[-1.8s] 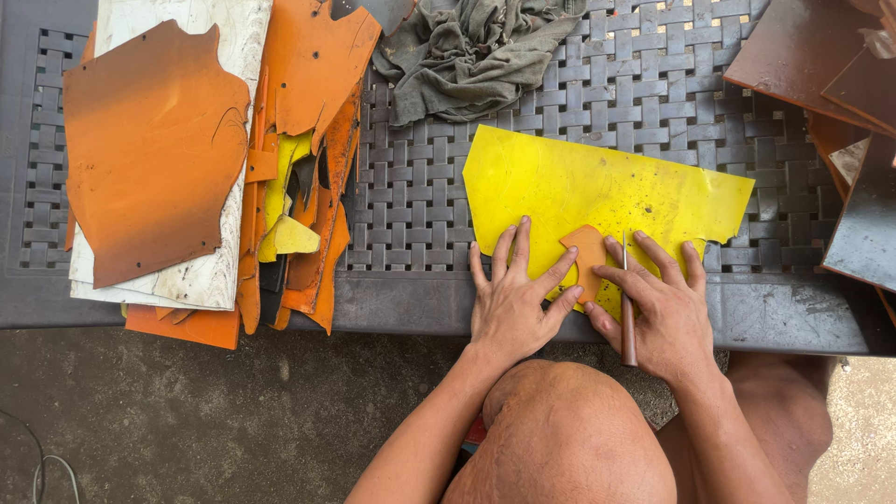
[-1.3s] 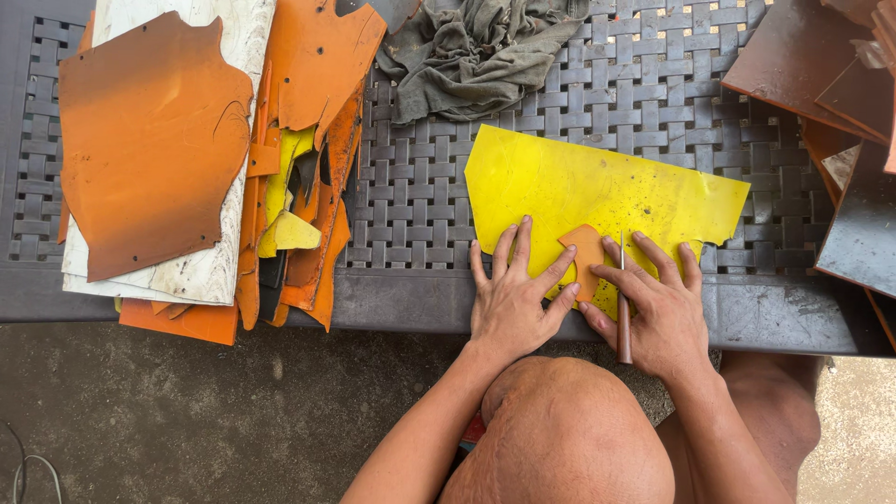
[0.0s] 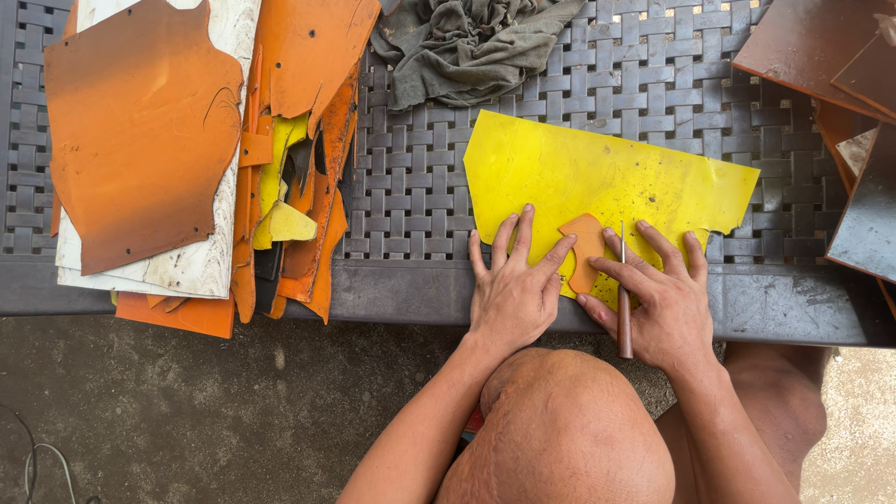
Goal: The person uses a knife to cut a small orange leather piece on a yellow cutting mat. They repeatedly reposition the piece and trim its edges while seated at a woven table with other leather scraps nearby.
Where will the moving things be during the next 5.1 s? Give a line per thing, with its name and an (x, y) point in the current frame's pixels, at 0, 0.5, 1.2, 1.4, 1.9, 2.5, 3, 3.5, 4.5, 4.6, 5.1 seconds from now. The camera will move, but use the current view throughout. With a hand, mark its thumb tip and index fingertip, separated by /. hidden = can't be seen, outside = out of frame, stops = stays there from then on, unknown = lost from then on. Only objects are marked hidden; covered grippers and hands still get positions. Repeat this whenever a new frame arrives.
small orange curved template piece: (585, 249) (584, 251) (586, 242) (588, 240) (588, 238) (590, 241) (591, 246) (591, 243) (569, 230) (567, 228) (581, 246)
wooden-handled awl-like knife: (623, 297) (623, 300) (622, 301) (623, 299) (623, 298) (660, 287) (673, 188) (659, 295) (594, 361) (623, 363) (629, 181)
left hand: (554, 280)/(573, 239) (544, 278)/(572, 240) (581, 283)/(576, 240) (573, 283)/(580, 249) (572, 285)/(579, 252) (564, 281)/(579, 250) (566, 271)/(577, 242) (570, 266)/(579, 247) (611, 261)/(614, 258) (611, 262)/(612, 257) (613, 290)/(607, 285)
right hand: (579, 302)/(594, 263) (577, 305)/(595, 263) (577, 304)/(594, 264) (578, 302)/(593, 262) (579, 301)/(593, 263) (618, 274)/(622, 252) (633, 175)/(619, 204) (627, 255)/(625, 277) (572, 332)/(578, 313) (610, 320)/(607, 309) (574, 194)/(586, 211)

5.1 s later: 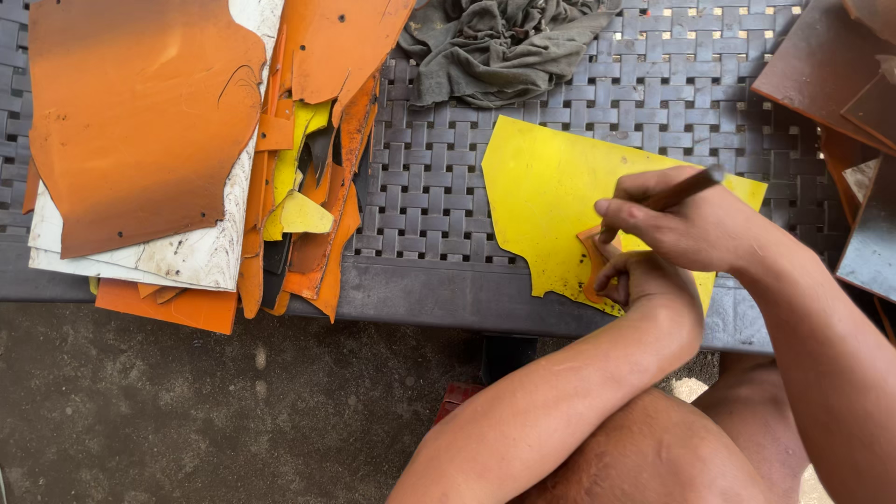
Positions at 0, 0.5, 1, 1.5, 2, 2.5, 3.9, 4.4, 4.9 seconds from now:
small orange curved template piece: (595, 260) (590, 285) (595, 286) (594, 263) (593, 261) (568, 258) (626, 268) stops
wooden-handled awl-like knife: (664, 200) (601, 228) (574, 247) (625, 176) (744, 187) (730, 331) (672, 317) stops
left hand: (625, 307)/(618, 300) (627, 311)/(621, 301) (626, 315)/(620, 302) (612, 290)/(614, 258) (625, 308)/(615, 283) (559, 296)/(544, 266) (607, 293)/(624, 260) stops
right hand: (607, 210)/(615, 228) (564, 242)/(590, 264) (564, 286)/(563, 245) (589, 184)/(597, 209) (698, 183)/(708, 204) (720, 295)/(724, 298) (623, 313)/(639, 285) stops

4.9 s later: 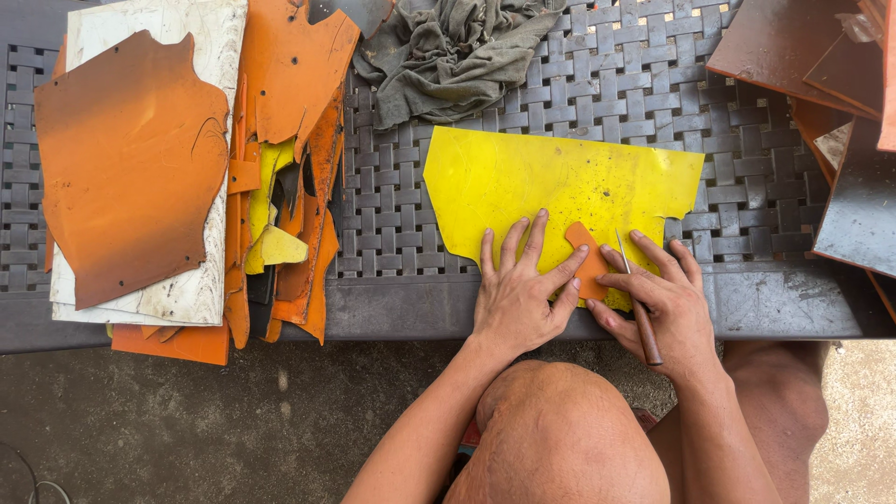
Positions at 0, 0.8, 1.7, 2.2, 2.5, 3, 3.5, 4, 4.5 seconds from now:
small orange curved template piece: (588, 260) (586, 264) (590, 253) (593, 257) (594, 259) (587, 249) (579, 236) (570, 224) (575, 287)
wooden-handled awl-like knife: (638, 304) (640, 305) (691, 221) (657, 225) (661, 273) (674, 356) (637, 352) (813, 373) (575, 230)
left hand: (574, 286)/(586, 253) (562, 284)/(587, 252) (571, 287)/(565, 283) (566, 285)/(582, 245) (572, 273)/(575, 242) (576, 268)/(575, 254) (604, 265)/(602, 267) (609, 272)/(608, 274) (607, 305)/(594, 293)
right hand: (590, 308)/(603, 279) (592, 309)/(603, 280) (665, 189)/(634, 207) (616, 207)/(603, 226) (626, 248)/(634, 266) (638, 309)/(617, 315) (595, 313)/(596, 319) (747, 289)/(736, 297) (530, 245)/(557, 266)

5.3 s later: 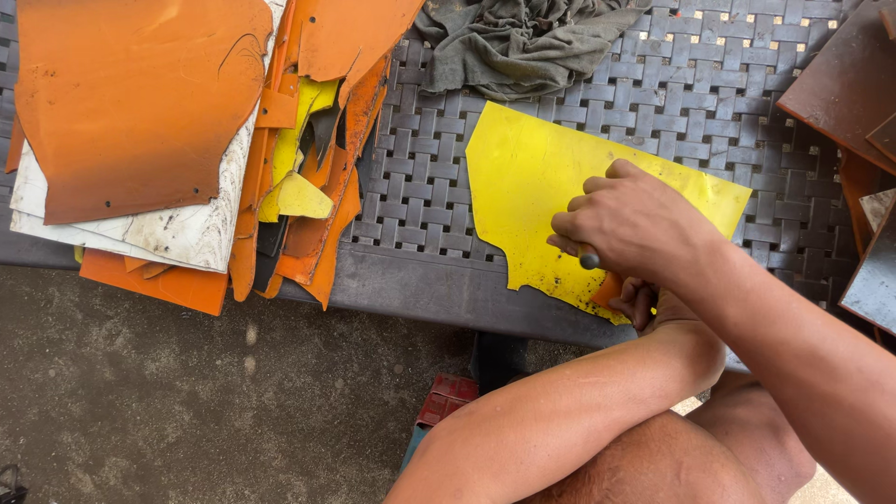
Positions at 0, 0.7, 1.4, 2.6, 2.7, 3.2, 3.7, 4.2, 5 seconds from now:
small orange curved template piece: (608, 288) (609, 270) (594, 260) (631, 267) (639, 268) (645, 267) stops
wooden-handled awl-like knife: (589, 259) (628, 179) (762, 341) (709, 336) (702, 338) (695, 335) (693, 335) (704, 335) (700, 335)
left hand: (629, 314)/(620, 304) (624, 301)/(607, 287) (595, 335)/(578, 309) (634, 314)/(623, 271) (643, 316)/(631, 273) (641, 311)/(639, 271) (626, 309)/(638, 273) (604, 296)/(640, 270) (624, 257)/(634, 206)
right hand: (558, 249)/(585, 241) (589, 185)/(604, 211) (736, 293)/(739, 295) (661, 324)/(685, 302) (651, 325)/(675, 302) (645, 325)/(668, 302) (643, 326)/(667, 302) (659, 320)/(674, 303) (654, 318)/(672, 300)

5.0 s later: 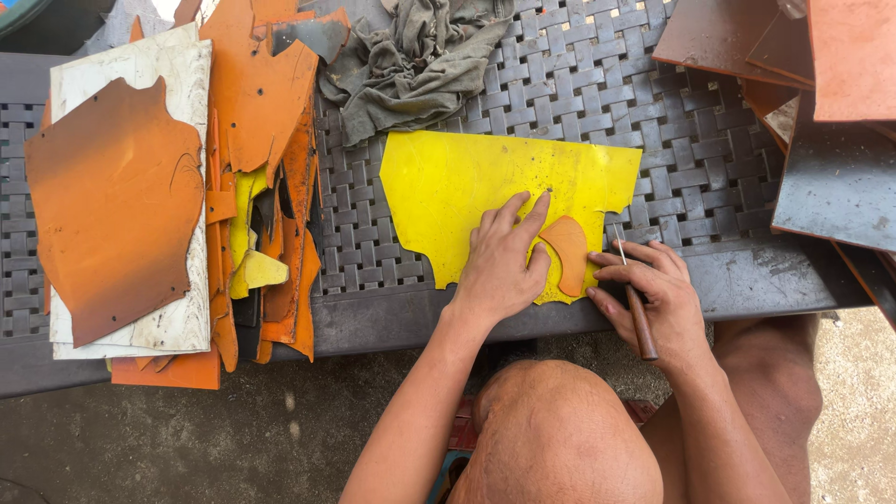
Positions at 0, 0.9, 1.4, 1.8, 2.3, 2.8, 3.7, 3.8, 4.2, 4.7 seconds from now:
small orange curved template piece: (568, 251) (556, 235) (559, 255) (573, 259) stops
left hand: (543, 247)/(541, 200) (556, 247)/(546, 230) (558, 286)/(542, 239) (575, 299)/(562, 255) (556, 279)/(560, 250) (559, 278)/(560, 251) (542, 283)/(564, 254) (544, 283)/(564, 254) stops

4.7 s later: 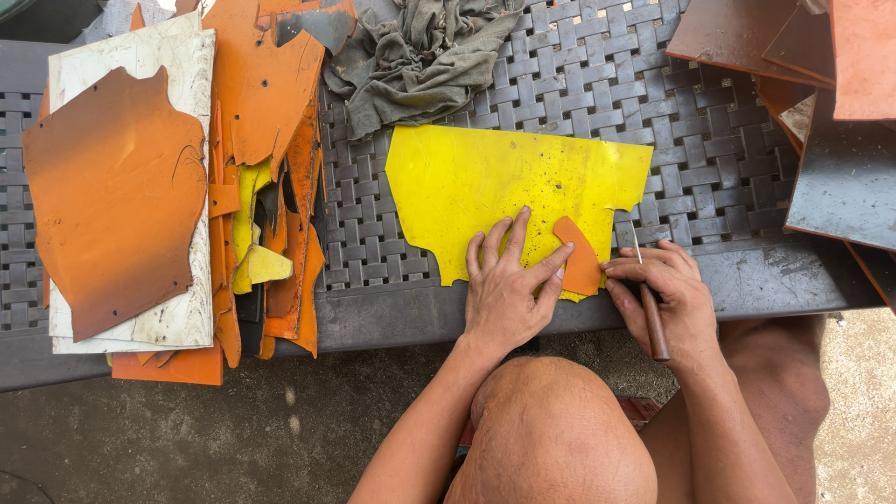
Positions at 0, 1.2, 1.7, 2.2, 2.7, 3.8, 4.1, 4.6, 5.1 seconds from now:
left hand: (558, 278)/(571, 252) (560, 276)/(569, 248) (561, 276)/(567, 251) (561, 276)/(564, 248) (562, 276)/(565, 249) (541, 276)/(565, 248) stops

